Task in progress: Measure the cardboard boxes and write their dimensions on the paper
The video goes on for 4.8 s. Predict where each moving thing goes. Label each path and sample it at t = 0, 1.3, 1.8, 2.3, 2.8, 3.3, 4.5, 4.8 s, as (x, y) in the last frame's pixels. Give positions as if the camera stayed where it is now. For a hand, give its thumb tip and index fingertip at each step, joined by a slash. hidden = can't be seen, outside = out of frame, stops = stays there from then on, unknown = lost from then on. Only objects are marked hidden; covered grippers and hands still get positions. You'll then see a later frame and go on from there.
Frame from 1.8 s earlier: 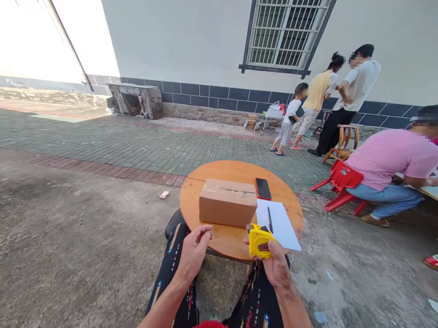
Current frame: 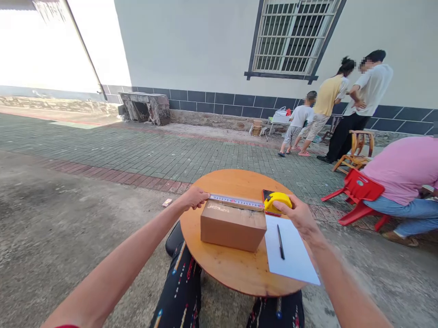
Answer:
yellow tape measure: (279, 202) (280, 206) (281, 207) (274, 226) (260, 243) (257, 241) (254, 258) (254, 258)
left hand: (211, 198)/(204, 201) (215, 197)/(205, 203) (214, 196)/(205, 203) (221, 184)/(214, 190) (254, 196)/(247, 196) (253, 200)/(249, 201) (248, 202)/(249, 204) (248, 202)/(248, 205)
right hand: (274, 201)/(276, 199) (277, 206)/(278, 204) (276, 209)/(278, 205) (267, 235)/(276, 223) (252, 243)/(269, 225) (247, 238)/(264, 223) (235, 251)/(257, 237) (236, 253)/(257, 237)

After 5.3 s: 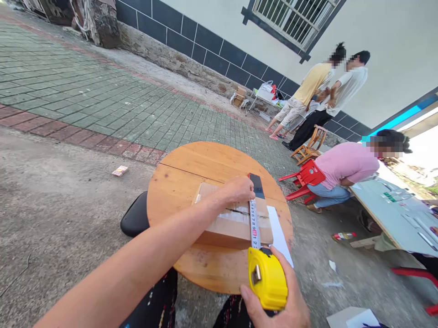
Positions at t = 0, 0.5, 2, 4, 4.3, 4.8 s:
yellow tape measure: (267, 278) outside (320, 321) outside (286, 274) (271, 257)
left hand: (249, 197)/(250, 201) (264, 183)/(264, 184) (181, 260)/(173, 234) (232, 177)/(217, 182) (230, 170)/(221, 174) (226, 173)/(220, 175)
right hand: (249, 278)/(272, 250) (270, 279)/(289, 253) (271, 308)/(262, 273) (228, 274)/(252, 247) (224, 252)/(249, 226) (227, 249)/(246, 226)

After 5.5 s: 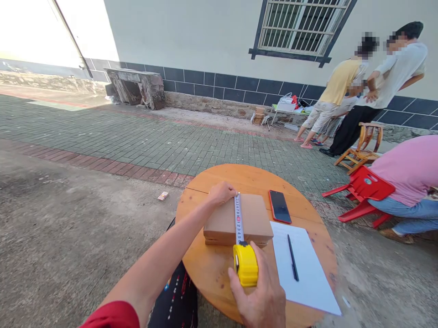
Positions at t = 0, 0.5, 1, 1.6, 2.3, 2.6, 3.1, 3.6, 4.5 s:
yellow tape measure: (246, 264) (246, 265) (246, 263) (262, 276) (237, 210) (232, 211) stops
brown cardboard box: (238, 220) (238, 220) (238, 220) (238, 220) (235, 220) (238, 220) (225, 223) (219, 219) (219, 219)
black pen: (293, 258) (293, 258) (293, 258) (293, 258) (293, 258) (293, 258) (293, 258) (293, 258) (374, 304)
white sheet of paper: (302, 265) (302, 265) (302, 265) (302, 265) (302, 265) (302, 265) (302, 265) (302, 265) (289, 264)
left hand: (235, 194)/(236, 198) (236, 194)/(235, 198) (238, 189)/(233, 194) (243, 247)/(246, 248) (212, 226)/(207, 212) (214, 225)/(211, 210) (198, 222)/(198, 209) unknown
right hand: (236, 266)/(253, 244) (236, 266)/(253, 244) (237, 265)/(254, 242) (260, 282)/(263, 257) (252, 223)/(233, 204) (260, 217)/(259, 202) (248, 228)/(255, 212) (308, 264)/(295, 256) (381, 305)/(354, 285)

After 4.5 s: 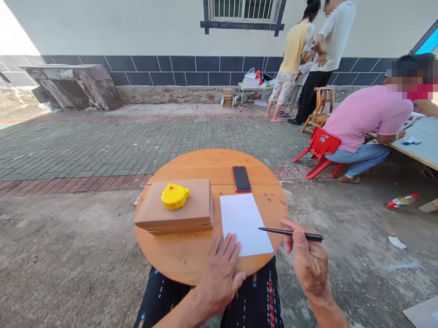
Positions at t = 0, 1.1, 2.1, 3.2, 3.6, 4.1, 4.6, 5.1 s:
black pen: (291, 233) (248, 214) (244, 215) stops
left hand: (244, 273)/(244, 246) (230, 257)/(236, 242) stops
right hand: (295, 231)/(281, 223) (237, 212)/(237, 216) (234, 213)/(233, 216) stops

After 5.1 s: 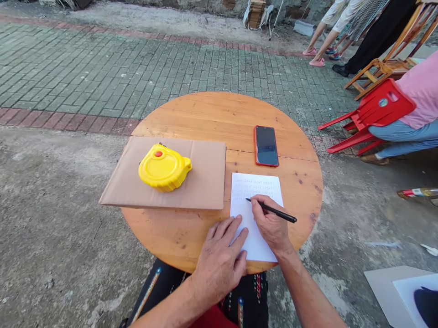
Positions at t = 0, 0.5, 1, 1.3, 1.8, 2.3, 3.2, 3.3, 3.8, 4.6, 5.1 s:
black pen: (271, 210) (271, 209) (275, 209) (274, 209) (273, 209) (274, 208) (276, 208) (277, 209) (283, 209) (277, 208) (278, 208)
right hand: (254, 200)/(250, 202) (254, 200)/(250, 202) (258, 200)/(254, 201) (256, 200)/(253, 202) (256, 199)/(252, 202) (256, 200)/(252, 203) (258, 199)/(254, 202) (258, 199)/(255, 202) (264, 200)/(260, 202) (260, 199)/(256, 201) (260, 199)/(256, 202)

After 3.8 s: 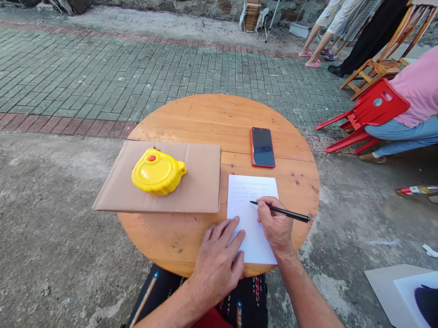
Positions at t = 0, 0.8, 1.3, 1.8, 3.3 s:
black pen: (279, 210) (274, 209) (275, 210) (278, 212) (268, 218)
left hand: (237, 250)/(246, 234) (237, 250)/(246, 234) (238, 251)/(246, 234) (238, 251)/(246, 235) (247, 255)/(251, 234)
right hand: (261, 201)/(257, 204) (256, 201)/(253, 203) (257, 201)/(253, 203) (262, 201)/(259, 197) (256, 230)/(252, 216)

